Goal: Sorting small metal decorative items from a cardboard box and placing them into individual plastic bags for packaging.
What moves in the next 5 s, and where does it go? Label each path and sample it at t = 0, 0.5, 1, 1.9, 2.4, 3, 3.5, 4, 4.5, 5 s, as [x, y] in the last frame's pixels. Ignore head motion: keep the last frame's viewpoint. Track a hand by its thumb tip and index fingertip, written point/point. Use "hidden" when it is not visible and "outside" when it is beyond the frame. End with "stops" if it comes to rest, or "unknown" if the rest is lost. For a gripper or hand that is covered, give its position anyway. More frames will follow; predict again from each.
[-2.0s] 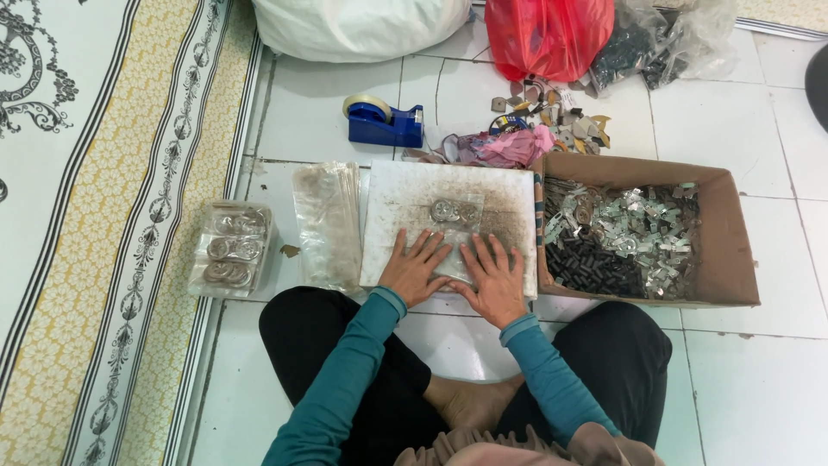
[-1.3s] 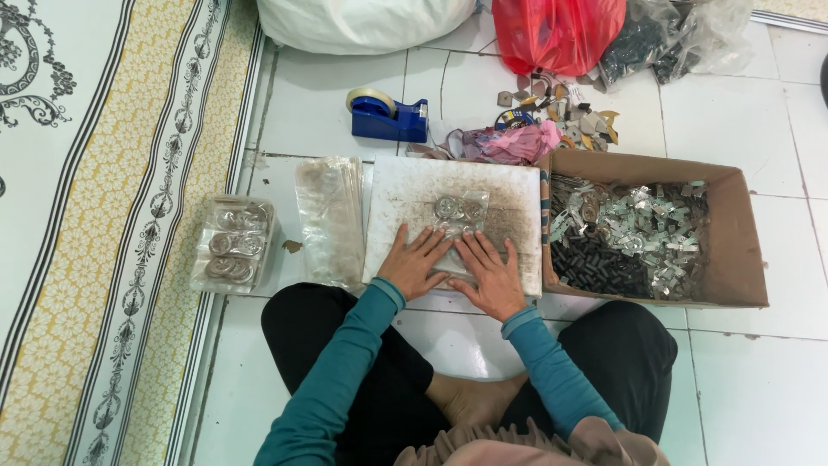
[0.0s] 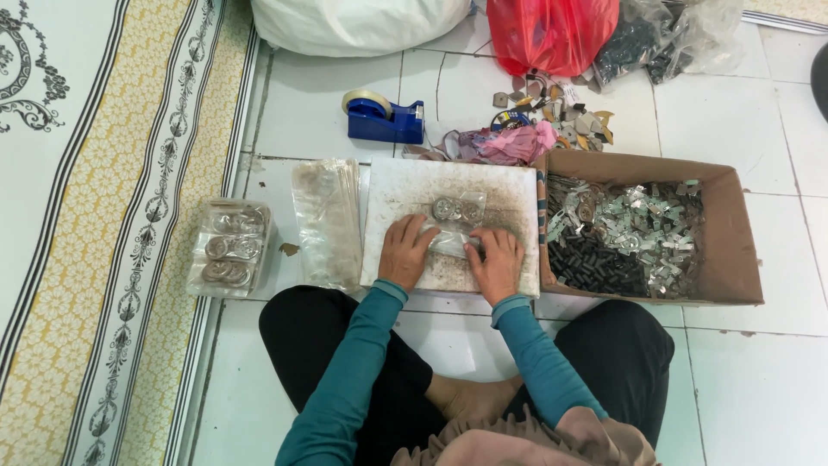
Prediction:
clear plastic bag of metal ornaments: [457, 221] [457, 218] [459, 214] [461, 206] [457, 210] [456, 208] [440, 211] stops
strip of clear tape: hidden hidden hidden hidden hidden hidden hidden [411, 102] [419, 105] [432, 117]
left hand: [428, 236]/[436, 229] [435, 245]/[442, 235] [440, 216]/[432, 214] [446, 217]/[448, 198] [472, 238]/[465, 206] [467, 234]/[466, 203] [469, 230]/[464, 209] [471, 238]/[464, 204] stops
right hand: [465, 246]/[473, 238] [455, 256]/[467, 237] [471, 222]/[480, 234] [473, 209]/[483, 225] [470, 205]/[482, 223] [466, 131]/[468, 128] [412, 106]/[414, 110] [405, 99]/[412, 106] [425, 101]/[431, 103] [430, 112]/[435, 117]

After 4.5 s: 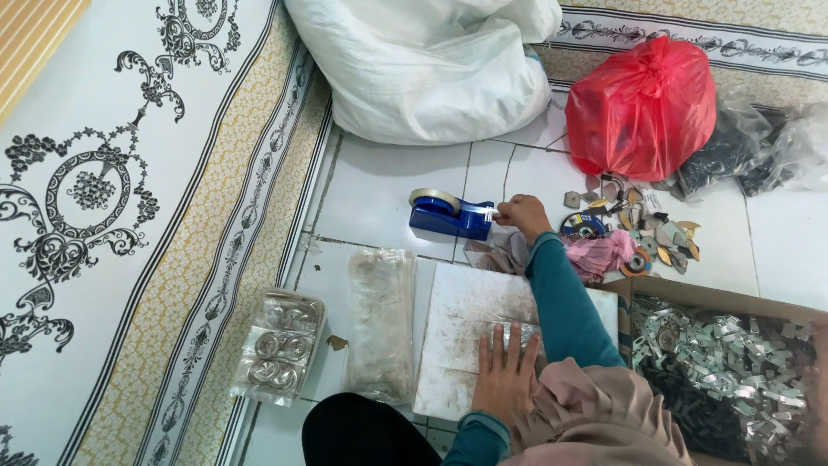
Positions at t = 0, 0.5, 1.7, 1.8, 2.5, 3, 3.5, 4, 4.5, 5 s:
clear plastic bag of metal ornaments: [512, 335] [515, 335] [518, 333] [518, 334] [518, 330] [520, 335] [523, 337] [522, 339] [533, 357] [484, 393]
strip of clear tape: [490, 211] [497, 213] [531, 317] [531, 315] [538, 319] [530, 323] hidden hidden hidden hidden
left hand: [538, 368]/[537, 334] [541, 372]/[537, 335] [532, 364]/[527, 330] [532, 364]/[526, 328] [530, 363]/[529, 329] [529, 363]/[530, 335] [527, 363]/[528, 333] [514, 352]/[509, 323] [501, 354]/[495, 327] [471, 365]/[460, 347]
right hand: [498, 208]/[503, 210] [497, 209]/[500, 213] [532, 326]/[531, 319] [530, 327]/[529, 318] [530, 320]/[548, 302] [525, 313]/[551, 291] [550, 323]/[555, 302] [526, 348]/[523, 328] [549, 353]/[543, 334] [489, 402]/[483, 365]

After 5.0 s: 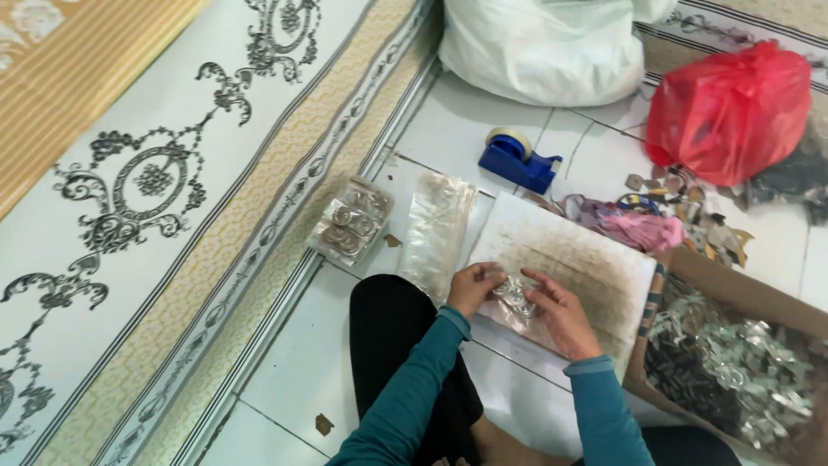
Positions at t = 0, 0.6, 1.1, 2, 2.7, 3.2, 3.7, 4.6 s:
clear plastic bag of metal ornaments: [514, 296] [369, 255] [342, 231] [334, 231] stops
round metal ornament: hidden hidden hidden hidden hidden [675, 322] [706, 301] [590, 240]
left hand: [507, 276]/[499, 265] [362, 249]/[349, 235] [331, 227]/[325, 212] [575, 286]/[594, 277] [666, 325]/[675, 314] [681, 320]/[680, 312] [715, 297]/[724, 292] [588, 237]/[598, 224]
right hand: [520, 294]/[522, 269] [387, 266]/[385, 247] [358, 240]/[353, 225] [630, 291]/[631, 277] [730, 335]/[726, 326] [691, 329]/[699, 322] [715, 301]/[728, 299] [605, 235]/[612, 230]

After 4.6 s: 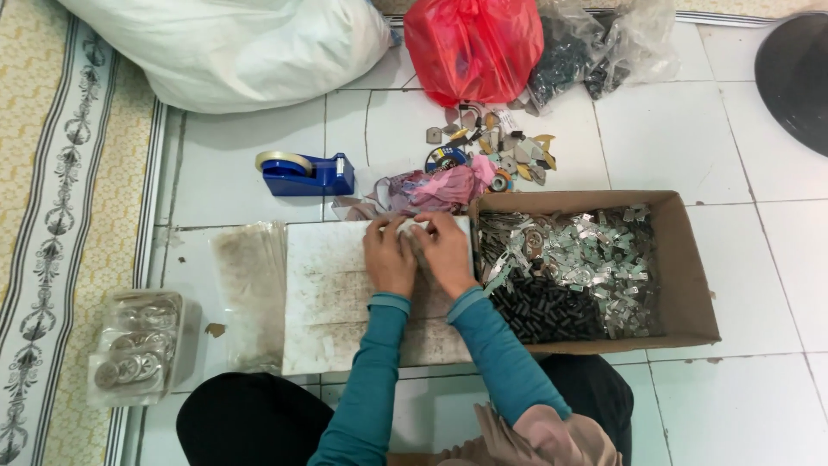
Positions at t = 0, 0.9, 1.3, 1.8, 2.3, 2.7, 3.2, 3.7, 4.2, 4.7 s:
round metal ornament: [411, 229] [380, 245] stops
round metal ornament: hidden [544, 246] [547, 239] [475, 240] [381, 264] stops
round metal ornament: hidden hidden hidden hidden hidden hidden hidden hidden [545, 269] [559, 257]
left hand: [401, 234]/[401, 218] [532, 247]/[533, 241] [545, 239]/[545, 234] [469, 242]/[467, 232] [380, 267]/[371, 259] [423, 250]/[418, 232] [531, 274]/[535, 262] [533, 279]/[535, 269] [533, 275]/[533, 267] [536, 262]/[542, 254]
right hand: [412, 228]/[415, 219] [546, 253]/[549, 236] [551, 237]/[555, 232] [483, 243]/[481, 227] [386, 263]/[387, 254] [429, 246]/[430, 236] [555, 274]/[553, 264] [554, 278]/[550, 267] [547, 272]/[550, 267] [574, 254]/[581, 248]

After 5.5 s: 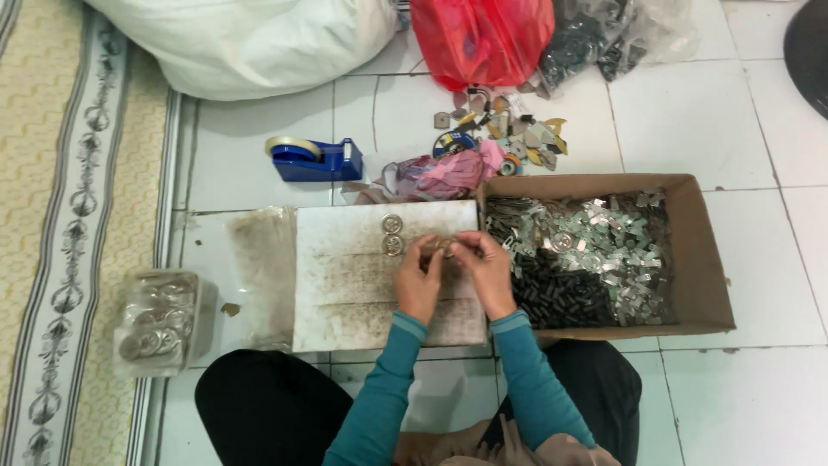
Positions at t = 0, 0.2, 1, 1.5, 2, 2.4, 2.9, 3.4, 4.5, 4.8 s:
round metal ornament: [444, 245] [391, 259] stops
round metal ornament: hidden hidden hidden hidden [555, 244] [555, 233] [433, 262] [392, 273] [388, 281] [388, 281]
left hand: [441, 254]/[434, 237] [384, 266]/[379, 255] [543, 242]/[548, 235] [543, 243]/[543, 240] [544, 246]/[545, 240] [550, 231]/[546, 223] [430, 270]/[426, 257] [388, 280]/[372, 262] [547, 248]/[553, 239] [553, 240]/[556, 226]
right hand: [452, 247]/[456, 237] [397, 257]/[401, 249] [552, 224]/[558, 220] [558, 247]/[566, 235] [572, 239]/[574, 235] [561, 232]/[566, 225] [438, 262]/[440, 254] [391, 274]/[400, 264] [559, 250]/[568, 236] [571, 238]/[573, 233]

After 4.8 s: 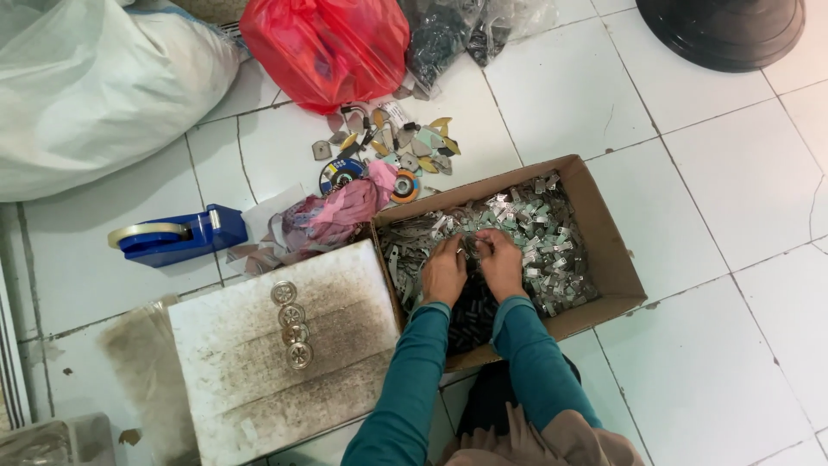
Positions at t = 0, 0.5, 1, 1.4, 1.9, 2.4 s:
round metal ornament: [470, 247] [444, 246] [299, 367] stops
left hand: [459, 250]/[460, 234] [433, 256]/[434, 240] [283, 389]/[276, 375] [281, 382]/[271, 368] [464, 281]/[467, 273] [462, 257]/[460, 245]
right hand: [479, 241]/[479, 235] [448, 248]/[452, 238] [300, 371]/[300, 359] [292, 366]/[300, 351] [476, 254]/[473, 246] [476, 256]/[475, 240]

